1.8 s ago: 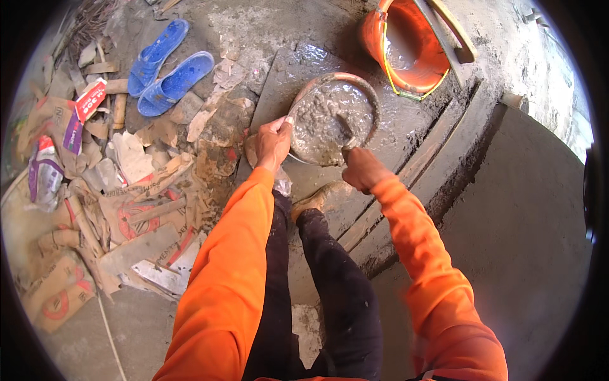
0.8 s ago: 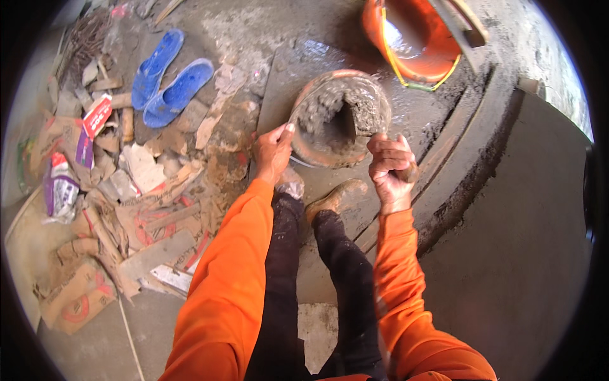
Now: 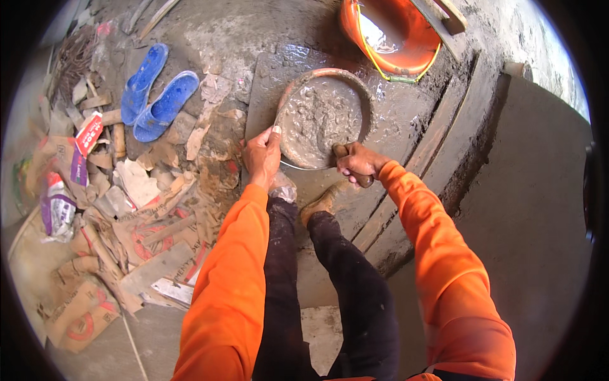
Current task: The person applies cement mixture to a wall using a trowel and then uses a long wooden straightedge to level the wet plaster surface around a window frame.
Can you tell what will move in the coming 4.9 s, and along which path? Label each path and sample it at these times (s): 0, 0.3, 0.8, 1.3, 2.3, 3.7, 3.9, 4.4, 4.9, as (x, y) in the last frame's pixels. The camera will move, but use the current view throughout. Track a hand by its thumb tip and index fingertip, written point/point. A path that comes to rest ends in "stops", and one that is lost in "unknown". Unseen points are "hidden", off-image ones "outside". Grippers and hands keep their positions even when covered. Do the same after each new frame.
small bucket of wet mortar: (324, 118) (309, 118) (319, 119) (323, 117) (326, 119) (320, 124) (328, 122) (323, 124) (329, 126)
wooden-handled metal trowel: (338, 150) (334, 155) (328, 131) (341, 96) (334, 132) (349, 142) (347, 132) (342, 156) (332, 128)
left hand: (276, 130)/(275, 130) (265, 131)/(265, 131) (273, 131)/(272, 128) (275, 129)/(276, 126) (278, 126)/(276, 124) (275, 128)/(273, 126) (276, 127)/(275, 125) (276, 129)/(275, 126) (290, 149)/(297, 167)
right hand: (343, 171)/(347, 171) (335, 177)/(336, 174) (341, 171)/(341, 169) (365, 127)/(366, 120) (341, 175)/(344, 172) (373, 170)/(374, 164) (373, 156)/(371, 150) (349, 167)/(355, 163) (359, 176)/(366, 166)

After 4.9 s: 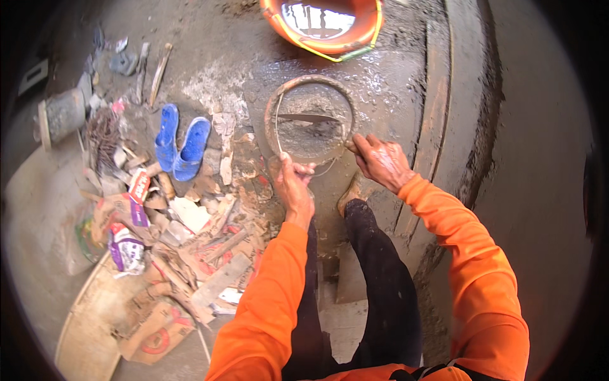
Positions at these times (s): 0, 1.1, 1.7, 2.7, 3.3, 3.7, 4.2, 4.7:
small bucket of wet mortar: (310, 121) (406, 323) (408, 347) outside outside outside outside (389, 372)
wooden-handled metal trowel: (319, 121) (353, 289) (382, 369) (394, 361) outside outside (374, 365) (419, 341)
left hand: (282, 152)/(296, 165) (403, 328)/(386, 332) (431, 343)/(420, 346) outside outside outside outside (390, 377)/outside
right hand: (359, 156)/(364, 144) (344, 300)/(347, 288) (373, 376)/(374, 369) (390, 367)/(388, 359) outside outside (368, 370)/(372, 363) (405, 355)/(408, 350)

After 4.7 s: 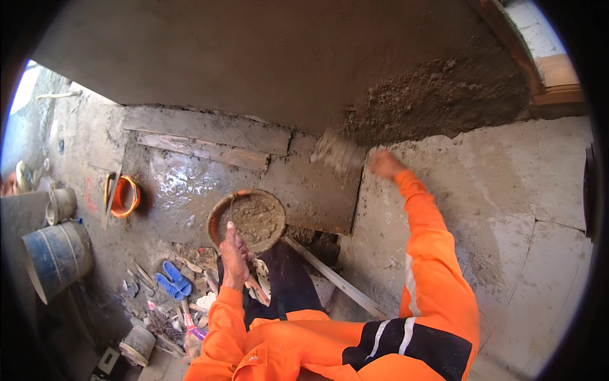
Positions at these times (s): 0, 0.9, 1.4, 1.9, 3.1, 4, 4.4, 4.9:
small bucket of wet mortar: (247, 222) (260, 223) (243, 220) (252, 212) (262, 210) (237, 190) (222, 177) (193, 188)
wooden-handled metal trowel: (343, 154) (297, 234) (300, 213) (276, 233) (287, 234) hidden hidden hidden
left hand: (227, 225)/(232, 248) (236, 227)/(243, 248) (244, 223)/(247, 241) (243, 221)/(248, 241) (243, 219)/(245, 239) (233, 166)/(239, 163) (217, 141)/(240, 144) (175, 145)/(199, 153)
right hand: (367, 173)/(368, 167) (326, 237)/(325, 228) (327, 217)/(325, 212) (293, 237)/(293, 230) (310, 238)/(311, 234) (298, 166)/(299, 162) (319, 149)/(317, 145) (323, 230)/(325, 221)

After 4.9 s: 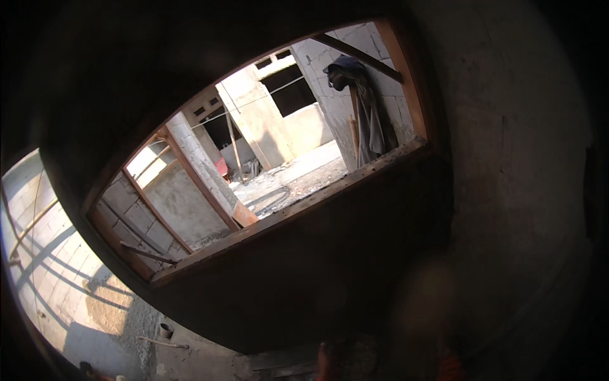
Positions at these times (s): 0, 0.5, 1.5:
small bucket of wet mortar: (348, 358) (309, 365) (368, 364)
wooden-handled metal trowel: hidden (476, 268) (376, 371)
left hand: (326, 339)/(343, 338) (294, 348)/(310, 346) (354, 369)/(354, 373)
right hand: (441, 323)/(440, 320) (467, 268)/(483, 266) (499, 358)/(509, 358)

